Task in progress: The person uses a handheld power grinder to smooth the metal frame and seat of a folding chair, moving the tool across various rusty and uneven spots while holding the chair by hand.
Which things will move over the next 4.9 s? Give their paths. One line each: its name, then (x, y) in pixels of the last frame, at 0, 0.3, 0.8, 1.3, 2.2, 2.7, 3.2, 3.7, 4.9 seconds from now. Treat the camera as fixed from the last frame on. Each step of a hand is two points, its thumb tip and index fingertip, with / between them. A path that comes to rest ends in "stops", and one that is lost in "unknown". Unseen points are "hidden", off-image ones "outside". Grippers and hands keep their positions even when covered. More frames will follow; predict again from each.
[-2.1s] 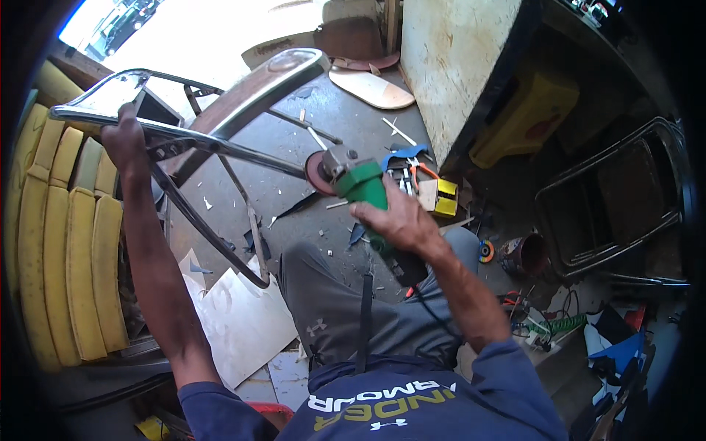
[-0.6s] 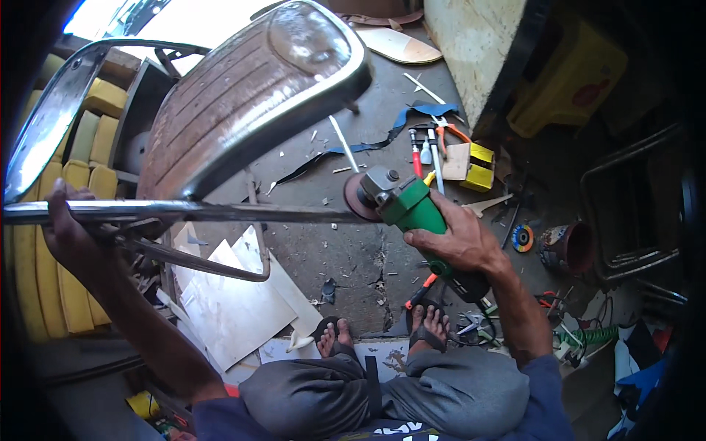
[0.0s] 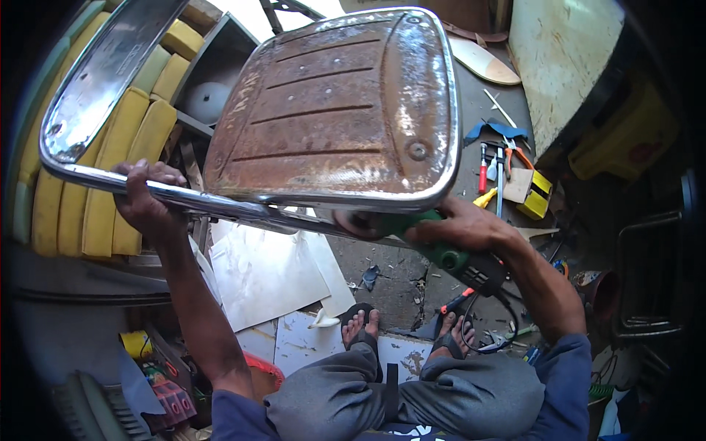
rusty metal folding chair: (298, 127) (291, 128) (293, 131) (305, 123) (300, 119) (304, 131) (308, 133) (310, 131) (314, 132)
green angle grinder: (425, 234) (418, 225) (410, 231) (435, 233) (392, 257) (436, 260) (450, 277) (463, 251) (457, 272)
left hand: (139, 162)/(135, 164) (137, 165)/(133, 170) (137, 170)/(136, 177) (142, 169)/(147, 182) (146, 168)/(151, 180) (141, 172)/(152, 176) (134, 179)/(155, 179) (142, 181)/(141, 172) (126, 180)/(148, 186)
right hand: (413, 236)/(416, 216) (402, 201)/(391, 189) (403, 214)/(389, 197) (426, 241)/(415, 215) (382, 278)/(398, 245) (424, 284)/(445, 254) (440, 295)/(465, 262) (450, 250)/(458, 245) (450, 290)/(468, 256)

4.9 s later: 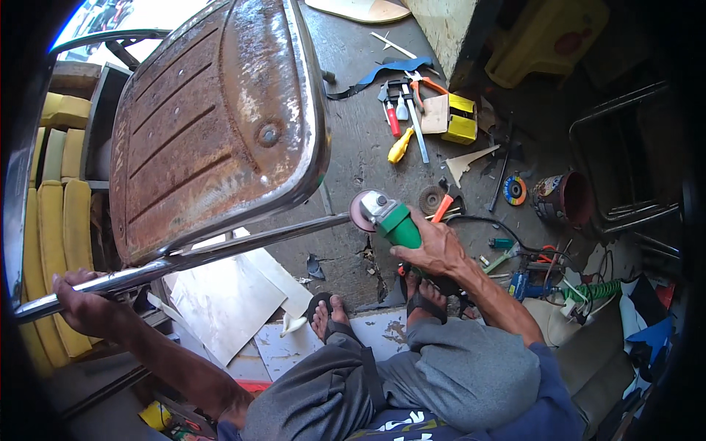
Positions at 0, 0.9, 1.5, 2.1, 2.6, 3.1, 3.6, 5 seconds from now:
rusty metal folding chair: (193, 149) (157, 63) (130, 64) (135, 52) (139, 43) (128, 57) (138, 45) (150, 33)
green angle grinder: (399, 229) (360, 176) (304, 167) (263, 152) (155, 143) (165, 143) (374, 170) (391, 168)
right hand: (397, 251)/(406, 208) (381, 219)/(386, 115) (350, 215)/(300, 115) (324, 199)/(232, 87) (206, 168)/(121, 98) (184, 161)/(160, 91) (402, 212)/(387, 129) (415, 211)/(399, 134)

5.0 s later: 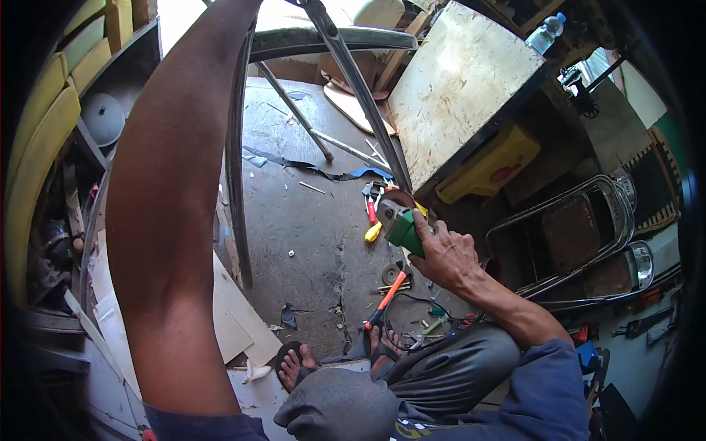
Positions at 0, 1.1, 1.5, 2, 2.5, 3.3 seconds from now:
green angle grinder: (407, 232) (429, 233) (435, 232) (455, 226) (447, 214) (444, 227)
right hand: (416, 261)/(419, 212) (438, 261)/(441, 214) (443, 258)/(448, 213) (457, 250)/(468, 212) (444, 238)/(460, 198) (444, 249)/(457, 210)

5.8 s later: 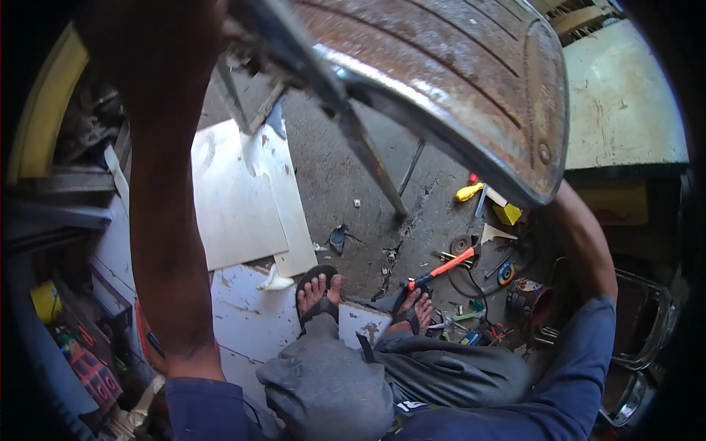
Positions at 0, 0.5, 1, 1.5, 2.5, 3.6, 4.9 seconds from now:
rusty metal folding chair: (408, 77) (385, 40) (370, 20) (363, 5) outside stops
green angle grinder: hidden (434, 195) (443, 169) (421, 199) (433, 143) (401, 223) (423, 215)
right hand: (478, 171)/(483, 151) (439, 206)/(451, 164) (431, 196)/(453, 159) (417, 215)/(441, 175) (433, 159)/(438, 143) (413, 211)/(394, 214) (429, 214)/(415, 206)

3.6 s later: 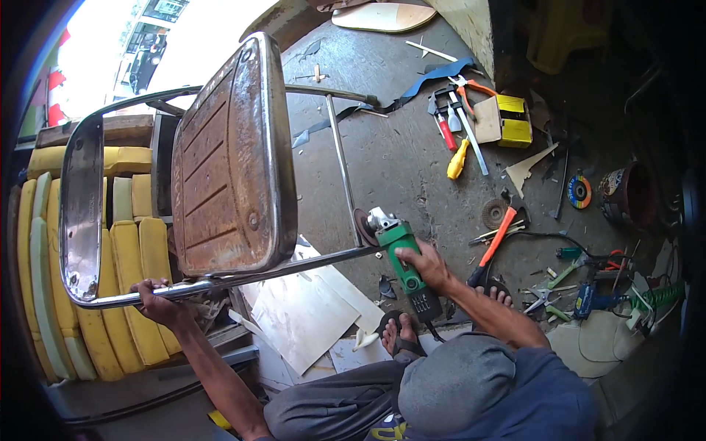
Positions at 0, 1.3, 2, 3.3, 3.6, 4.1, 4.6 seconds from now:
rusty metal folding chair: (218, 182) (220, 180) (223, 186) (220, 184) (228, 200) (243, 225) (239, 227)
green angle grinder: (402, 254) (415, 232) (420, 253) (409, 268) (462, 252) (371, 259) (353, 247)
left hand: (142, 280)/(146, 286) (141, 279)/(144, 285) (143, 276)/(148, 285) (156, 266)/(150, 270) (149, 272)/(140, 268) stops
right hand: (396, 241)/(397, 248) (407, 234)/(411, 225) (414, 257)/(420, 244) (406, 281)/(411, 250) (455, 262)/(461, 242) (370, 281)/(387, 243) (353, 263)/(370, 221)

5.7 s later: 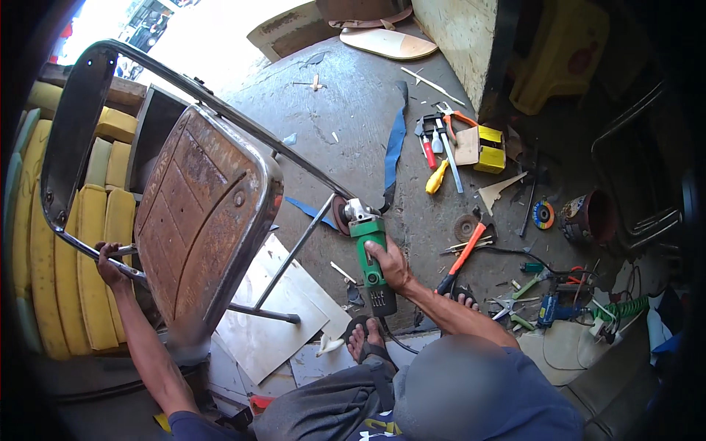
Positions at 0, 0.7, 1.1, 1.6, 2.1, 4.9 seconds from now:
rusty metal folding chair: (201, 212) (204, 209) (207, 208) (206, 207) (216, 190) hidden
green angle grinder: (370, 249) (368, 252) (366, 251) (383, 255) (442, 233) (256, 269)
left hand: (106, 245)/(103, 242) (107, 242)/(104, 238) (107, 242)/(105, 238) (106, 220)/(88, 228) (174, 51)/(170, 72) unknown
right hand: (368, 243)/(368, 243) (373, 236)/(360, 256) (366, 241)/(359, 256) (384, 243)/(379, 252) (448, 220)/(433, 231) (269, 289)/(268, 252)

